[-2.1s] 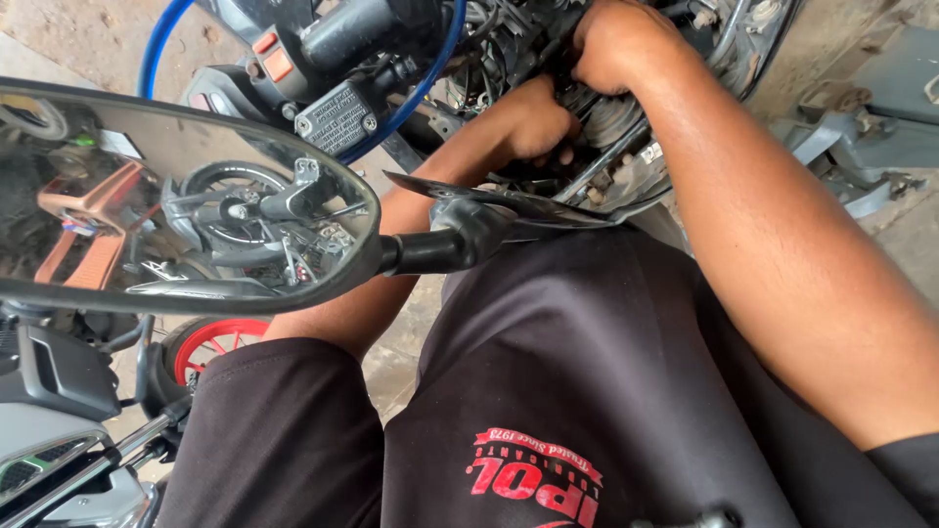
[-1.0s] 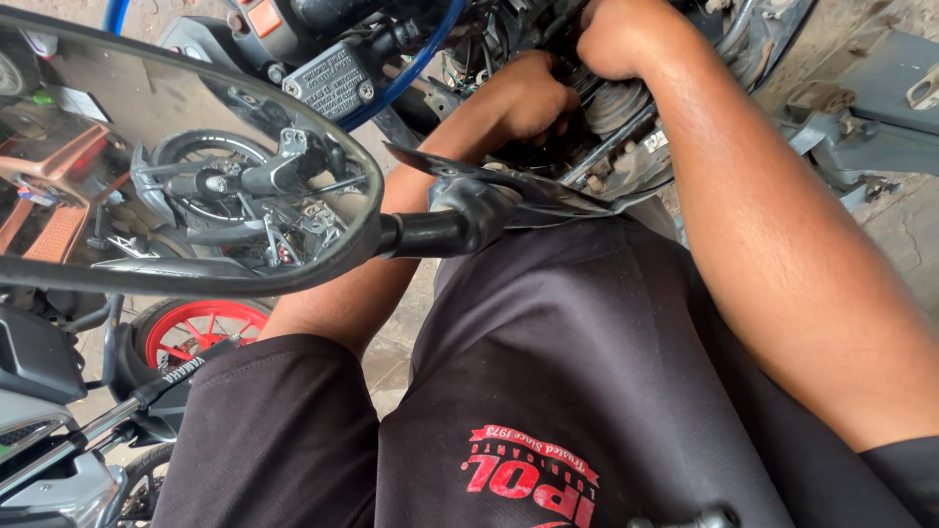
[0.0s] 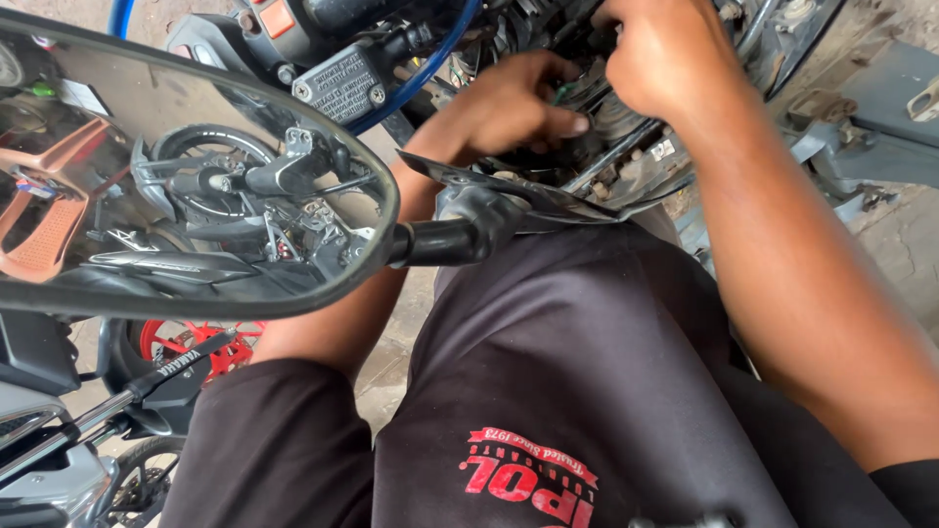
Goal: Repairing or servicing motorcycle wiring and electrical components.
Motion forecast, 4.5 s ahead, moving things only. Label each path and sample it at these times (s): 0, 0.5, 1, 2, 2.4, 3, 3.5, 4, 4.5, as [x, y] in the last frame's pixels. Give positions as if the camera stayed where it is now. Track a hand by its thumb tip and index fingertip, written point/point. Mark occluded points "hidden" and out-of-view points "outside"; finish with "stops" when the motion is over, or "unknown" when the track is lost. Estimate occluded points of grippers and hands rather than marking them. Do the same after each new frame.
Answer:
left hand: [577, 124]/[569, 71] [544, 121]/[558, 59] [576, 115]/[577, 101] [583, 112]/[576, 74] [579, 118]/[569, 74] [590, 115]/[575, 63] [581, 127]/[581, 70] [578, 132]/[583, 62] [580, 126]/[581, 78]
right hand: [628, 40]/[602, 14] [646, 18]/[651, 16] [587, 55]/[590, 27] [587, 41]/[597, 19] [580, 41]/[588, 29] [592, 43]/[596, 24] [589, 44]/[595, 22] [599, 43]/[588, 32] [593, 44]/[588, 26]

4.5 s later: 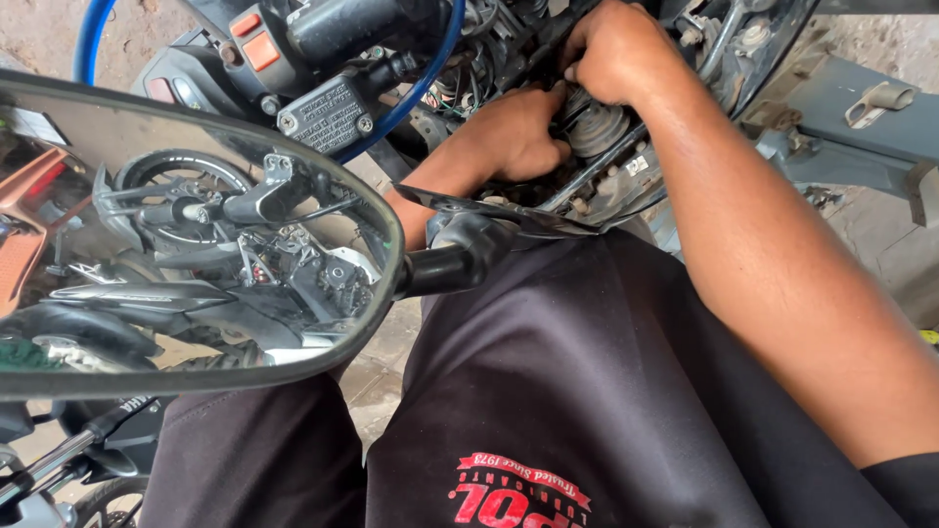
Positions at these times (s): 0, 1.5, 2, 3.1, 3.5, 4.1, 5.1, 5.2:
left hand: [562, 151]/[560, 105] [558, 131]/[554, 110] [561, 133]/[564, 98] [477, 159]/[481, 126] [465, 189]/[468, 154] [547, 141]/[542, 94] [538, 136]/[546, 85] [535, 147]/[545, 101]
right hand: [569, 72]/[563, 56] [564, 73]/[565, 52] [567, 65]/[575, 58] [569, 66]/[572, 49] [571, 53]/[579, 47] [570, 45]/[581, 44] [567, 118]/[559, 104] [572, 109]/[568, 100]

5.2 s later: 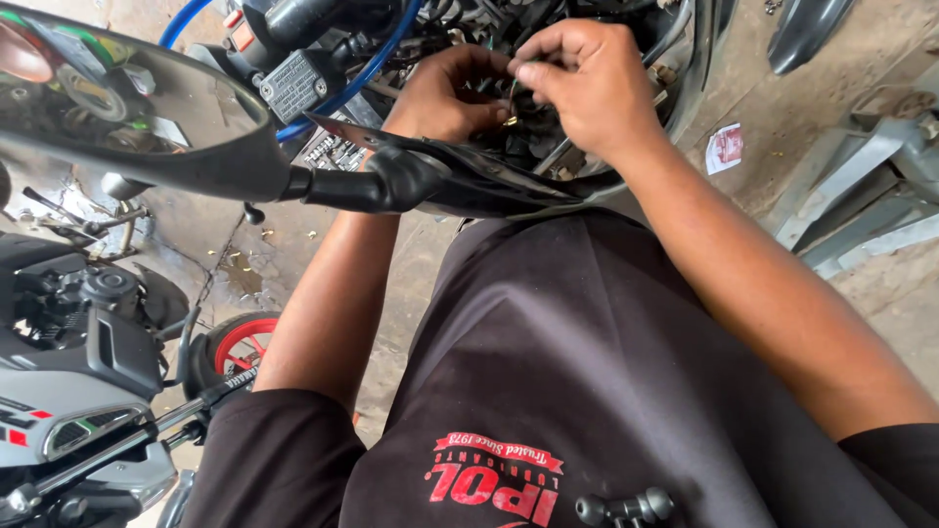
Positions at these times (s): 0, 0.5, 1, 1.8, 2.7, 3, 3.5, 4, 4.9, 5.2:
green insulating tape: [518, 65] [500, 73] [516, 78] [514, 78] [514, 62] [509, 64] [503, 63] stops
sleeved wire lead with brass terminal: [509, 116] [488, 108] [494, 108] [499, 112] [498, 83] [494, 86] [490, 88] [490, 90] [491, 82] [484, 79]
left hand: [503, 113]/[509, 69] [487, 82]/[498, 98] [508, 87]/[502, 96] [498, 85]/[509, 73] [510, 79]/[508, 78] [504, 78]/[503, 77] [507, 78]/[497, 88] [496, 70]/[499, 64] [494, 65]/[488, 64] [483, 66]/[492, 67]
right hand: [521, 68]/[519, 61] [512, 89]/[506, 41] [513, 86]/[515, 78] [529, 57]/[524, 67] [515, 69]/[514, 63] [517, 66]/[509, 60] [520, 67]/[523, 61] [511, 72]/[514, 64] [505, 52]/[496, 52] [508, 67]/[500, 54]

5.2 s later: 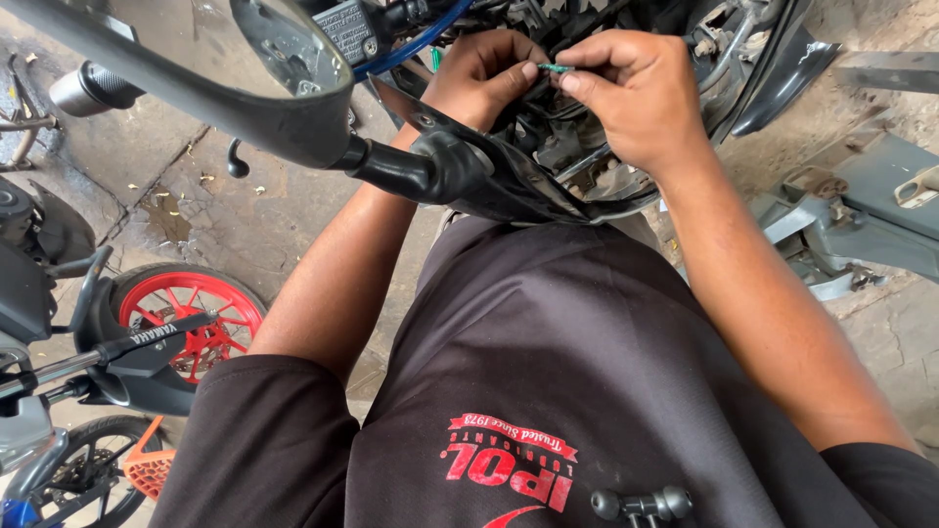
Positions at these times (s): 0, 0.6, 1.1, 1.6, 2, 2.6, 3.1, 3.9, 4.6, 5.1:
green insulating tape: [555, 67] [545, 75] [548, 80] [552, 75] [554, 72] [558, 65] [574, 67] [570, 55] [557, 65] [554, 54]
sleeved wire lead with brass terminal: [533, 81] [535, 88] [540, 91] [535, 90] [538, 99] [533, 84] [544, 74] [548, 64] [543, 79] [531, 67]
left hand: [533, 67]/[539, 70] [538, 77]/[530, 85] [540, 90]/[537, 77] [528, 83]/[523, 82] [539, 93]/[538, 112] [545, 71]/[539, 78] [549, 47]/[557, 70] [543, 52]/[532, 58] [545, 77]/[547, 84] [531, 56]/[531, 71]
right hand: [564, 76]/[559, 61] [552, 79]/[545, 69] [555, 85]/[554, 74] [557, 89]/[550, 80] [572, 101]/[559, 109] [545, 82]/[541, 67] [551, 84]/[543, 64] [574, 63]/[615, 30] [574, 62]/[560, 47] [559, 74]/[569, 64]

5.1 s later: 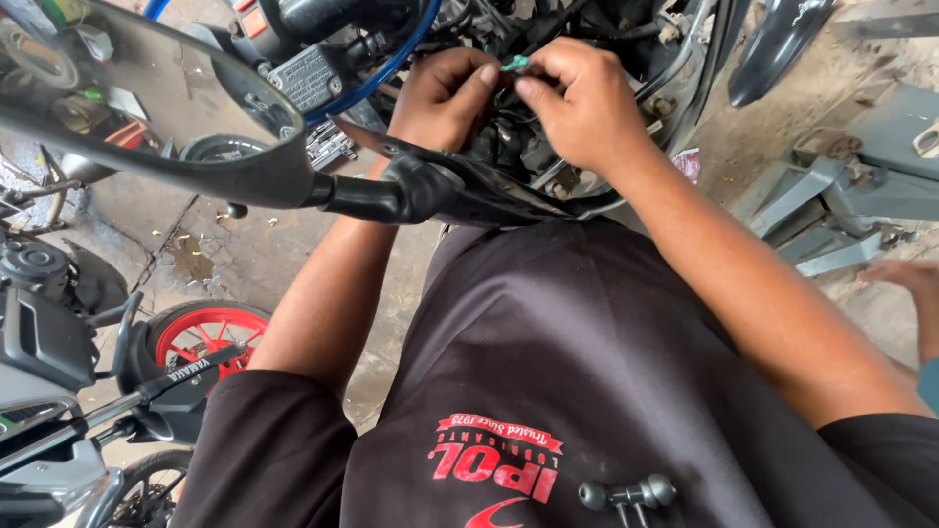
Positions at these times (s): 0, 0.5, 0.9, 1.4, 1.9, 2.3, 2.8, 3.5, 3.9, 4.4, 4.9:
green insulating tape: [515, 65] [539, 67] [526, 56] hidden hidden hidden hidden hidden hidden hidden hidden
sleeved wire lead with brass terminal: [496, 79] [513, 81] [501, 66] [510, 84] [537, 96] [529, 104] [527, 105] [531, 92] stops
left hand: [493, 70]/[497, 83] [511, 72]/[507, 72] [493, 59]/[494, 68] [505, 76]/[511, 89] [536, 97]/[543, 98] [528, 110]/[528, 108] [525, 112]/[525, 103] [521, 87]/[525, 101] [523, 88]/[522, 104] [523, 81]/[524, 87] [520, 80]/[518, 99]
right hand: [521, 83]/[530, 72] [580, 57]/[583, 73] [579, 58]/[571, 73] [829, 145]/[807, 150] [754, 143]/[764, 136] [541, 113]/[543, 90] [542, 109]/[550, 68] [551, 84]/[544, 94] [555, 81]/[543, 101] [547, 86]/[536, 109] [547, 74]/[533, 83]

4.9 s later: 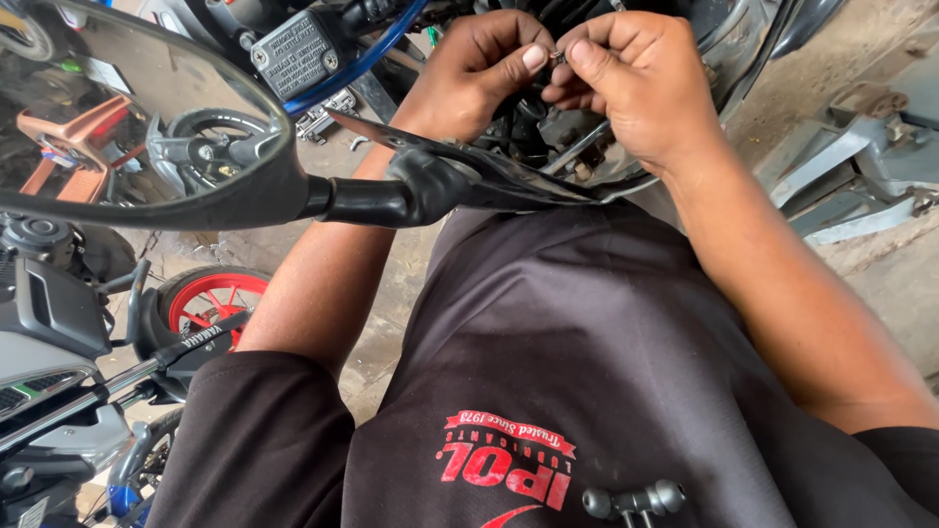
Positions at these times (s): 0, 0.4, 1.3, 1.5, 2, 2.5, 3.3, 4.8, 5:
sleeved wire lead with brass terminal: [552, 59] [548, 58] [547, 39] [544, 25] [522, 30] [538, 40] [499, 60] [450, 102] [449, 108]
left hand: [544, 48]/[541, 70] [540, 43]/[541, 69] [533, 59]/[548, 28] [500, 77]/[508, 1] [499, 39]/[494, 33] [525, 67]/[518, 53] [480, 87]/[470, 78] [433, 111]/[438, 126] [427, 120]/[431, 130]
right hand: [575, 40]/[559, 50] [576, 33]/[558, 60] [580, 2]/[567, 29] outside/[586, 2] outside/[582, 4] [555, 50]/[548, 14] [580, 48]/[586, 3] [481, 150]/[466, 77] [481, 159]/[462, 112]

